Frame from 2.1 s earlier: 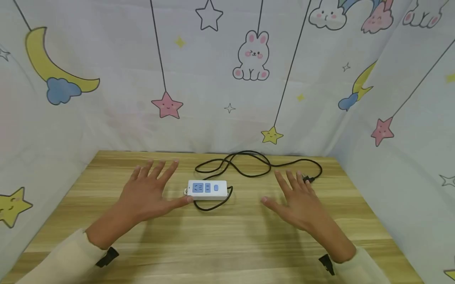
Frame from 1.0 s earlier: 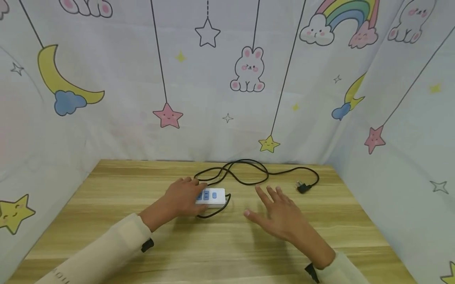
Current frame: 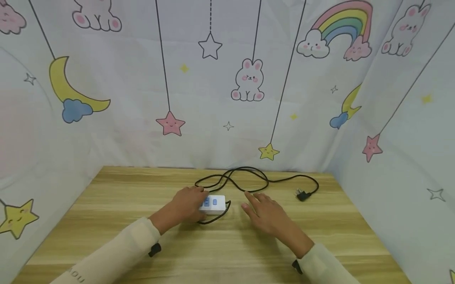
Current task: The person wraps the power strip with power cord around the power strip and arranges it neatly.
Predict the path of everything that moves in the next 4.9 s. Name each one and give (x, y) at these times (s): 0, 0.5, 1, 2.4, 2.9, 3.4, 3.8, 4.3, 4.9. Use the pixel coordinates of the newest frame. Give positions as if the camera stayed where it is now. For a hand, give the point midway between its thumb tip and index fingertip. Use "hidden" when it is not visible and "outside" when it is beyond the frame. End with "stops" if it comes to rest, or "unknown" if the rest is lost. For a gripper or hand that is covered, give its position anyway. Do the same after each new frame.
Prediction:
white power strip with black cord: (209, 204) (210, 204) (212, 195) (215, 193) (215, 196) (217, 199) (217, 192) (218, 188) (215, 186)
left hand: (203, 206) (204, 204) (207, 197) (211, 193) (210, 196) (211, 198) (211, 193) (212, 188) (209, 187)
right hand: (240, 198) (232, 191) (225, 198) (205, 208) (211, 198) (215, 181) (219, 174) (219, 173) (219, 180)

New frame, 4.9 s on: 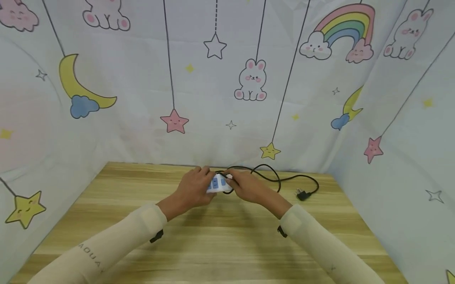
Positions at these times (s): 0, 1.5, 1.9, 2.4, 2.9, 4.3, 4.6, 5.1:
white power strip with black cord: (217, 184) (216, 175) (214, 171) (220, 176) (222, 179) (227, 194) (226, 190) (222, 185)
left hand: (211, 184) (209, 176) (209, 173) (216, 176) (218, 180) (224, 193) (221, 190) (217, 186)
right hand: (221, 178) (235, 189) (242, 191) (238, 187) (237, 184) (223, 169) stops

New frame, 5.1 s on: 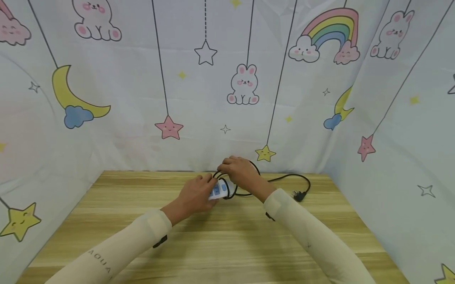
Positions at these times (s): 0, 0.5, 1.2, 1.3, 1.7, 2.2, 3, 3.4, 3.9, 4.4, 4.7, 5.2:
white power strip with black cord: (218, 189) (217, 187) (216, 185) (215, 184) (215, 183) (212, 179) (206, 176) (204, 176) (208, 182) (214, 189) stops
left hand: (213, 190) (211, 188) (210, 185) (209, 185) (209, 185) (206, 182) (200, 181) (199, 180) (203, 185) (209, 191) stops
right hand: (217, 171) (217, 175) (218, 179) (218, 180) (221, 185) (224, 197) (228, 209) (223, 196) (222, 186) (221, 178) (220, 176) (209, 170)

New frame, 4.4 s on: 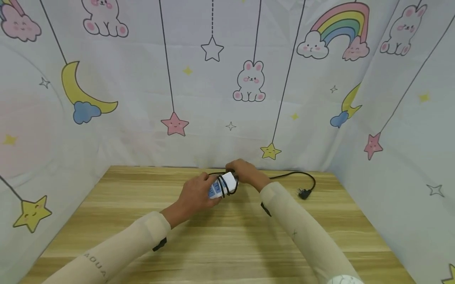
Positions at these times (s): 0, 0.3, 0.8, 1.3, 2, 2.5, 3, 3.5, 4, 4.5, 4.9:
white power strip with black cord: (220, 186) (221, 187) (220, 185) (214, 181) (214, 178) (216, 177) (216, 175) (215, 174) stops
left hand: (214, 188) (216, 189) (216, 187) (210, 182) (211, 180) (212, 180) (212, 179) stops
right hand: (226, 175) (225, 172) (215, 167) (214, 168) (221, 171) (224, 174) (227, 184) (228, 191) (222, 198) (226, 198) (227, 190)

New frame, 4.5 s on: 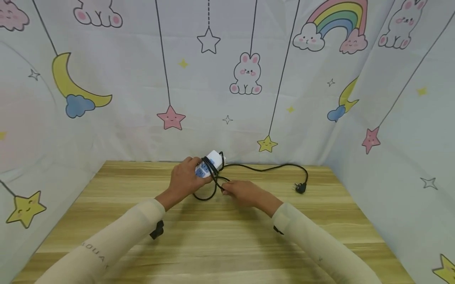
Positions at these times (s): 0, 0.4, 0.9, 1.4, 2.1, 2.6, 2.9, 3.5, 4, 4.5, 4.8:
white power strip with black cord: (207, 166) (209, 168) (205, 164) (207, 166) (216, 180) (218, 179) (216, 176) (210, 167) (213, 165) (213, 162) (212, 160)
left hand: (203, 170) (205, 172) (202, 170) (204, 171) (211, 181) (211, 180) (207, 178) (202, 170) (205, 168) (208, 166) (208, 164)
right hand: (222, 193) (223, 184) (224, 181) (228, 180) (223, 169) (218, 164) (216, 164) (216, 160) (220, 166) (219, 174) (223, 177)

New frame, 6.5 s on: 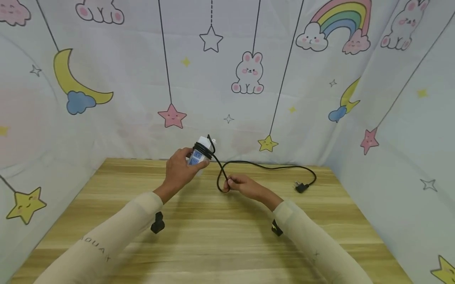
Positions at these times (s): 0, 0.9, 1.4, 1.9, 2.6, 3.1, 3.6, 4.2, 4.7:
white power strip with black cord: (200, 152) (214, 172) (220, 179) (215, 175) (213, 168) (209, 157) (207, 155) (212, 160) (214, 167)
left hand: (198, 156) (211, 175) (214, 180) (209, 174) (207, 166) (203, 160) (201, 158) (205, 163) (207, 170)
right hand: (222, 183) (228, 169) (218, 163) (211, 160) (207, 158) (213, 164) (217, 178) (215, 181) unknown

